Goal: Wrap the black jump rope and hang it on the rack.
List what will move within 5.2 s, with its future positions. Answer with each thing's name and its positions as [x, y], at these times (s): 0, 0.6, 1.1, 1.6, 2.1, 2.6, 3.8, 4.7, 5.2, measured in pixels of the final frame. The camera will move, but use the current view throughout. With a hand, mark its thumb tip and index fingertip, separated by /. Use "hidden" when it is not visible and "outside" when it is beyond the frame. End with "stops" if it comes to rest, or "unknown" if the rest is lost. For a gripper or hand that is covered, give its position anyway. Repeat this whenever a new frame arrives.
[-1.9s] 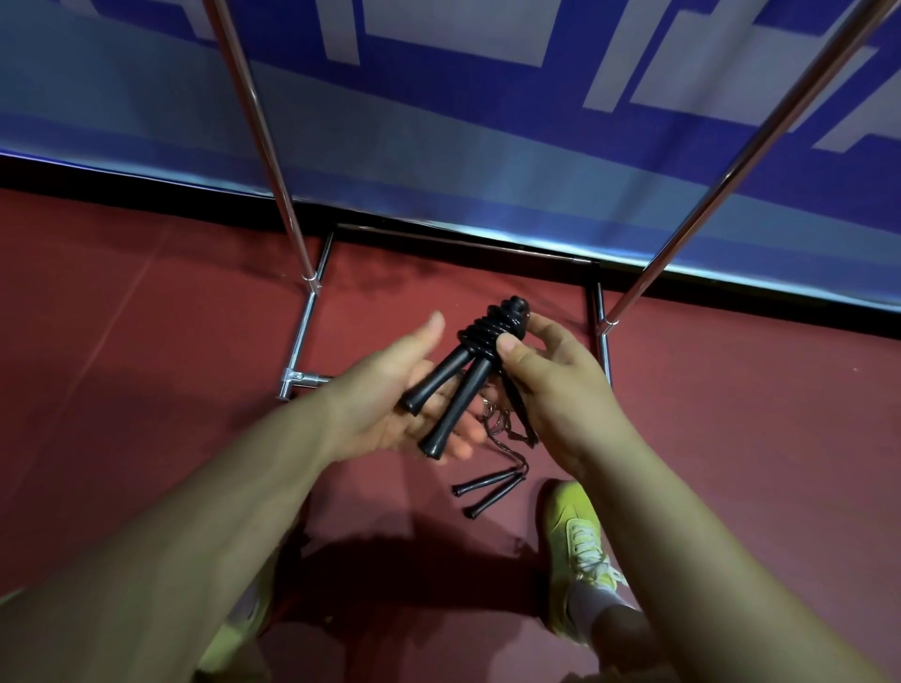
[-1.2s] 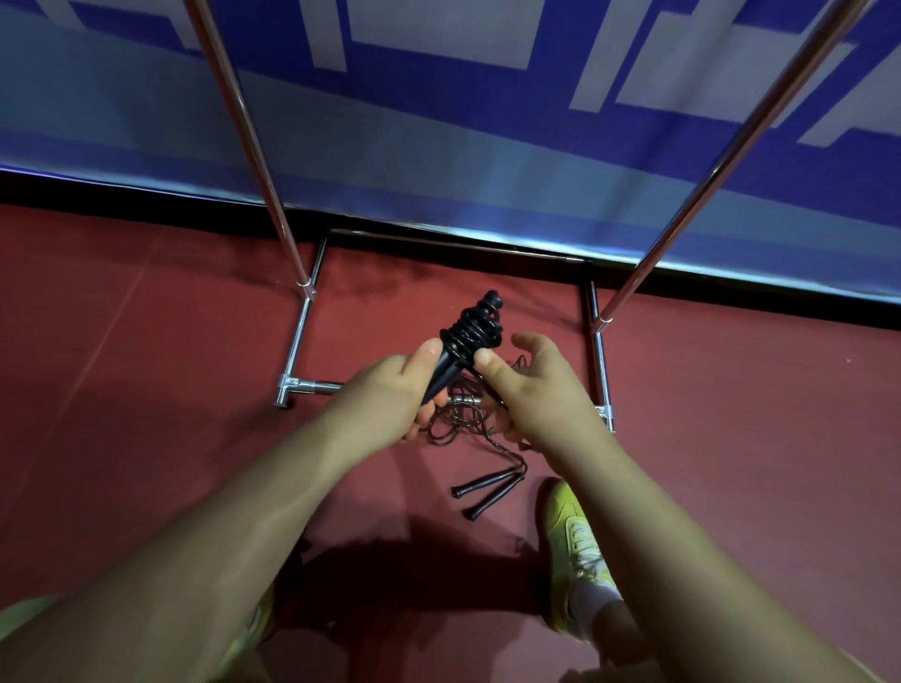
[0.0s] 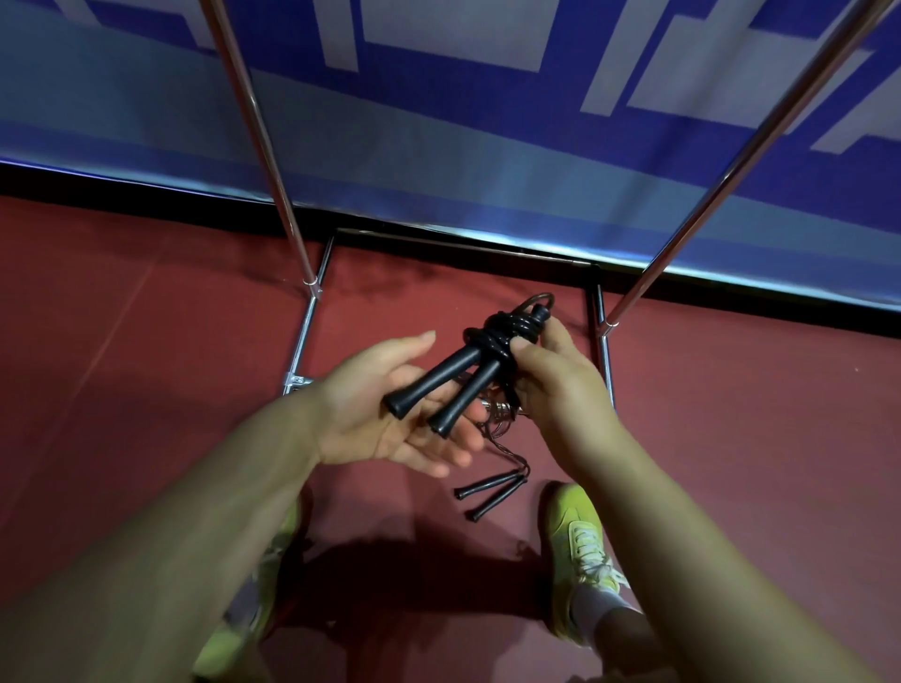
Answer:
black jump rope: [490, 351] [488, 356] [483, 346] [493, 356] [485, 342] [485, 340] [483, 349] [479, 342] [469, 349]
left hand: [441, 339]/[489, 426] [461, 351]/[479, 419] [465, 343]/[459, 398] [473, 377]/[448, 386] [478, 383]/[445, 376] [467, 335]/[476, 421] [470, 365]/[444, 397] [451, 298]/[477, 396] [451, 317]/[471, 399]
right hand: [505, 343]/[493, 321] [510, 341]/[497, 357] [513, 330]/[500, 351] [495, 353]/[492, 358] [487, 346]/[514, 322] [488, 349]/[534, 288] [477, 360]/[477, 351] [490, 358]/[472, 345] [481, 367]/[485, 351]

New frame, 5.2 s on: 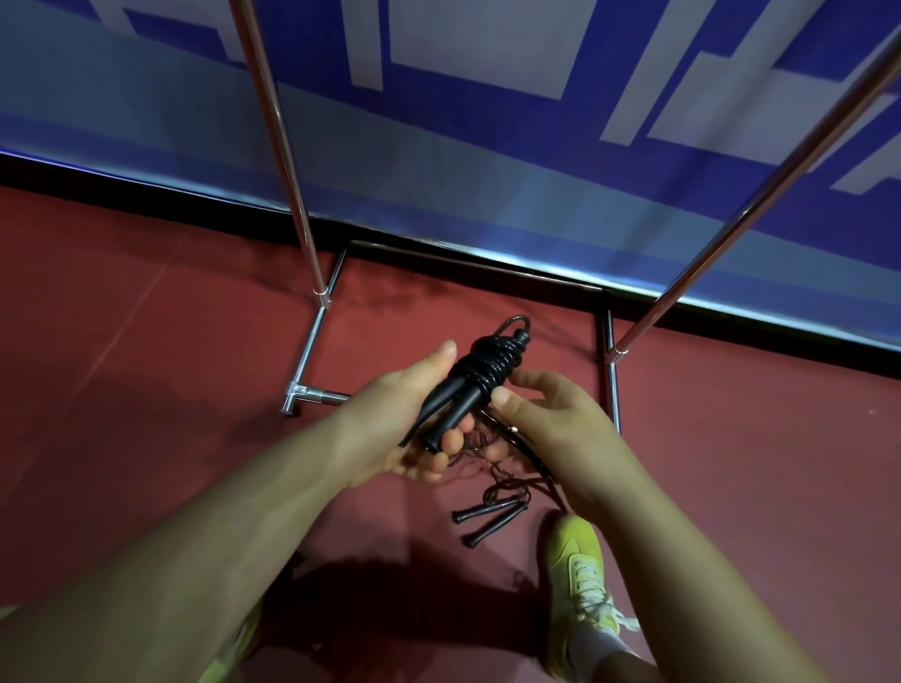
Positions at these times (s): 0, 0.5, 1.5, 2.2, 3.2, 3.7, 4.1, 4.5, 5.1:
black jump rope: [479, 373] [472, 378] [498, 378] [487, 387] [473, 378] [489, 395] [502, 381] [497, 372] [471, 407]
left hand: [462, 340]/[478, 425] [446, 357]/[455, 419] [476, 370]/[495, 442] [467, 357]/[476, 446] [466, 379]/[425, 418] [497, 422]/[460, 432] [481, 352]/[509, 450] [489, 370]/[487, 436] [457, 394]/[446, 451]
right hand: [490, 392]/[494, 376] [494, 377]/[482, 392] [508, 374]/[500, 361] [487, 387]/[492, 392] [488, 372]/[461, 444] [495, 379]/[487, 431] [526, 363]/[489, 415] [519, 360]/[483, 452] [480, 382]/[471, 472]

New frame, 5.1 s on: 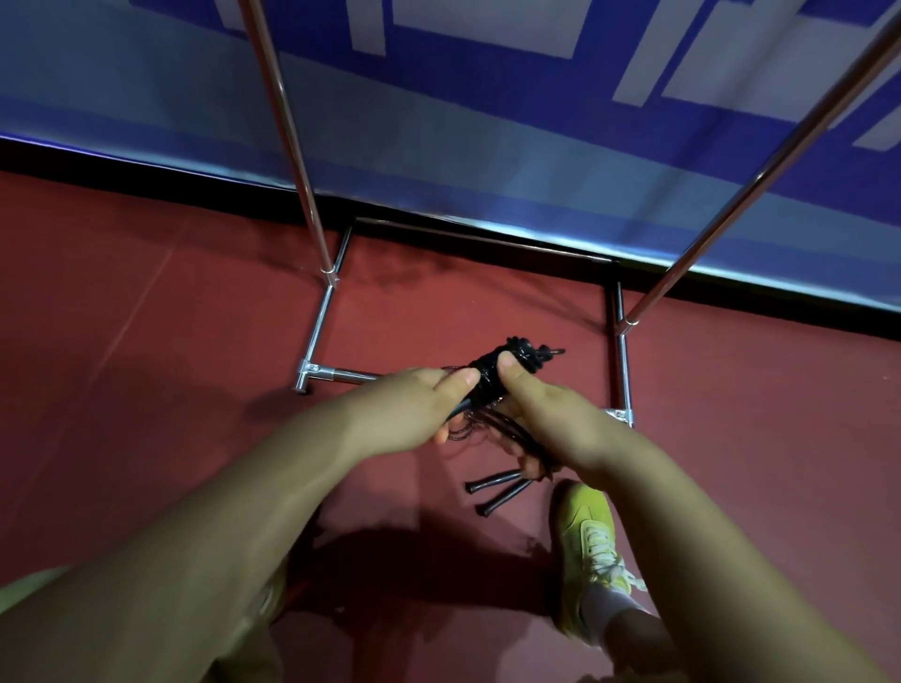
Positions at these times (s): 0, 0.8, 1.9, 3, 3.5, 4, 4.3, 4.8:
black jump rope: [487, 375] [494, 344] [503, 356] [511, 379] [499, 362] [498, 367] [523, 370] [521, 379]
left hand: [473, 362]/[463, 419] [472, 335]/[479, 394] [515, 390]/[497, 399] [486, 339]/[494, 425] [480, 329]/[465, 402] [499, 379]/[464, 386] [535, 393]/[512, 447] [512, 356]/[505, 438]
right hand: [495, 350]/[488, 438] [513, 369]/[548, 414] [517, 328]/[506, 377] [547, 334]/[519, 427] [540, 331]/[524, 417] [517, 334]/[492, 397] [544, 350]/[529, 381] [554, 343]/[511, 418]

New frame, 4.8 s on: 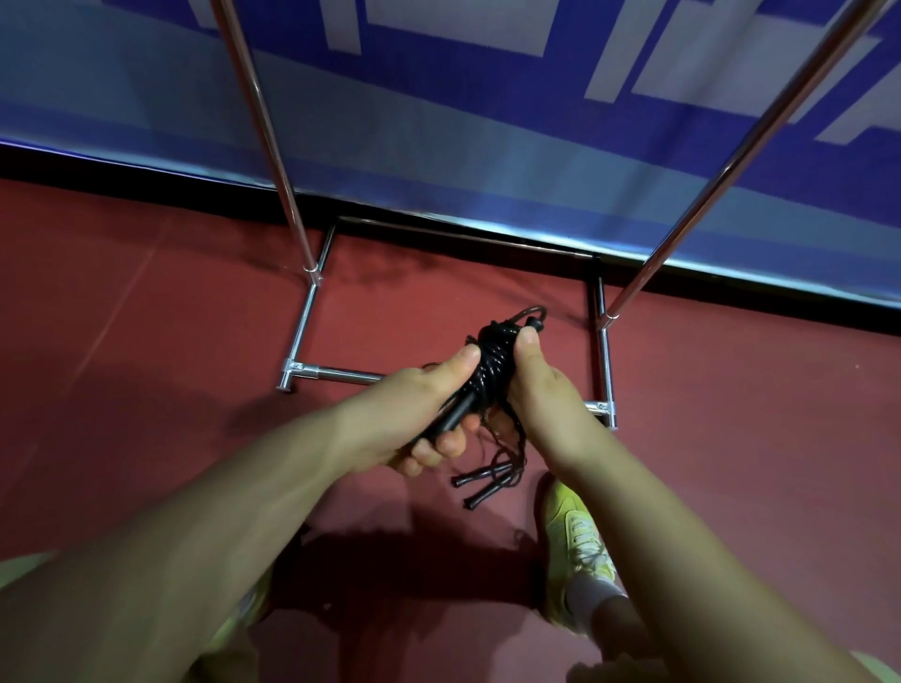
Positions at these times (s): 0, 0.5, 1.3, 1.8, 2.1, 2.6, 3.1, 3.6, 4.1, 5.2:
black jump rope: [491, 366] [472, 365] [465, 368] [475, 378] [471, 369] [471, 393] [461, 404] [464, 395] [451, 382] [465, 390]
left hand: [481, 343]/[477, 423] [476, 381]/[431, 426] [445, 344]/[472, 423] [473, 376]/[454, 430] [463, 385]/[443, 416] [487, 424]/[455, 413] [469, 409]/[468, 425] [469, 396]/[455, 414] [466, 419]/[438, 392] [469, 386]/[462, 409]
right hand: [523, 330]/[483, 404] [510, 351]/[479, 442] [489, 347]/[473, 388] [506, 365]/[490, 432] [496, 368]/[509, 432] [490, 363]/[486, 430] [474, 391]/[481, 411] [480, 387]/[512, 436] [472, 376]/[461, 414] [489, 382]/[480, 448]

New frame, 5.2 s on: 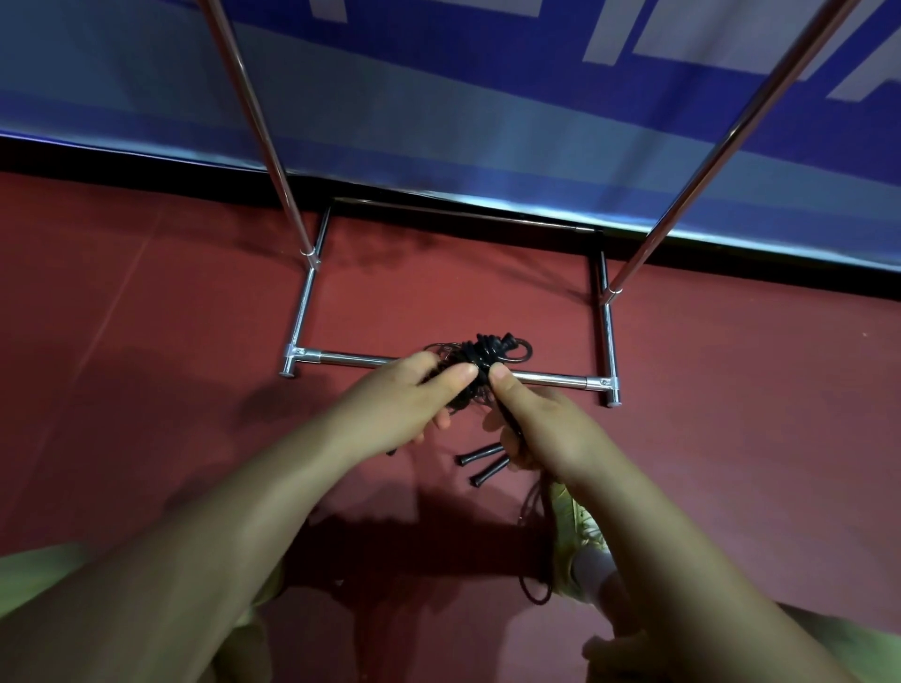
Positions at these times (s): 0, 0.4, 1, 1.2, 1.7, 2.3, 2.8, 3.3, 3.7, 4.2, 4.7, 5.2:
black jump rope: [466, 369] [458, 364] [463, 374] [465, 376] [466, 367] [470, 371] [462, 389] [455, 384] [455, 393] [465, 381] [459, 379] [451, 368]
left hand: [470, 365]/[463, 389] [471, 386]/[445, 380] [448, 337]/[475, 406] [455, 336]/[471, 444] [443, 336]/[448, 412] [468, 387]/[462, 389] [462, 343]/[472, 465] [449, 335]/[457, 422] [454, 365]/[426, 416] [458, 372]/[469, 380] [478, 398]/[470, 390] [479, 396]/[466, 382]
right hand: [490, 361]/[482, 427] [481, 362]/[464, 413] [488, 350]/[482, 389] [498, 344]/[464, 381] [498, 352]/[494, 413] [484, 349]/[481, 395] [488, 371]/[468, 400] [487, 370]/[478, 408] [470, 376]/[455, 415] [489, 369]/[472, 391] [486, 360]/[491, 413] [478, 356]/[474, 411]

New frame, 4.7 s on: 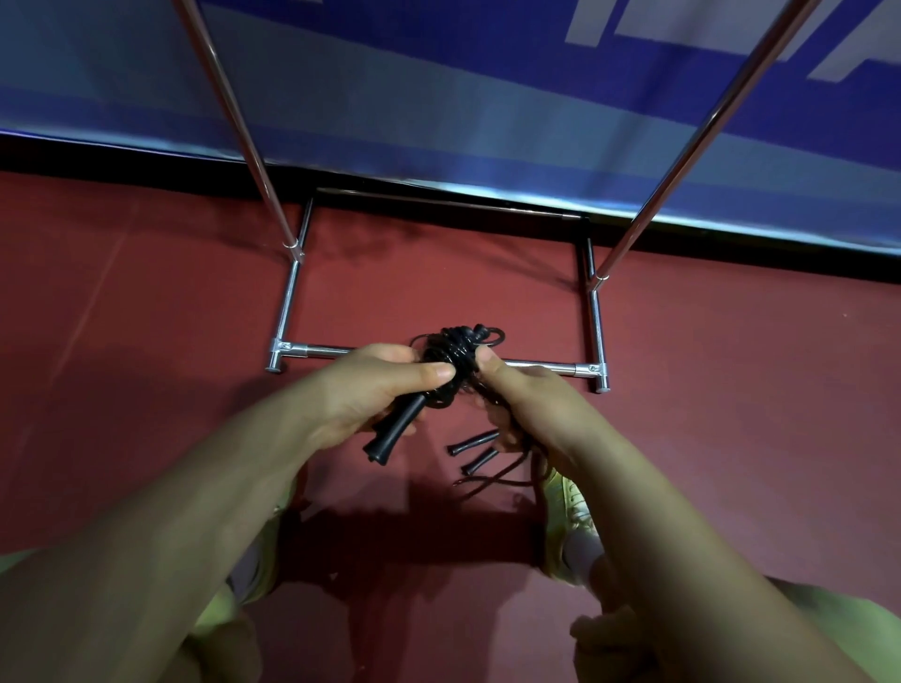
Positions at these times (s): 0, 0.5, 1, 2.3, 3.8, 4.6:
black jump rope: [445, 368] [437, 357] [431, 364] [440, 367] [438, 359] [412, 400]
left hand: [464, 385]/[456, 378] [466, 383]/[452, 370] [448, 353]/[443, 345] [437, 357]/[444, 316] [454, 384]/[438, 310] [449, 370]/[453, 405]
right hand: [472, 348]/[478, 401] [463, 344]/[461, 399] [452, 368]/[462, 411] [520, 309]/[440, 378] [471, 361]/[475, 403] [441, 382]/[463, 413]

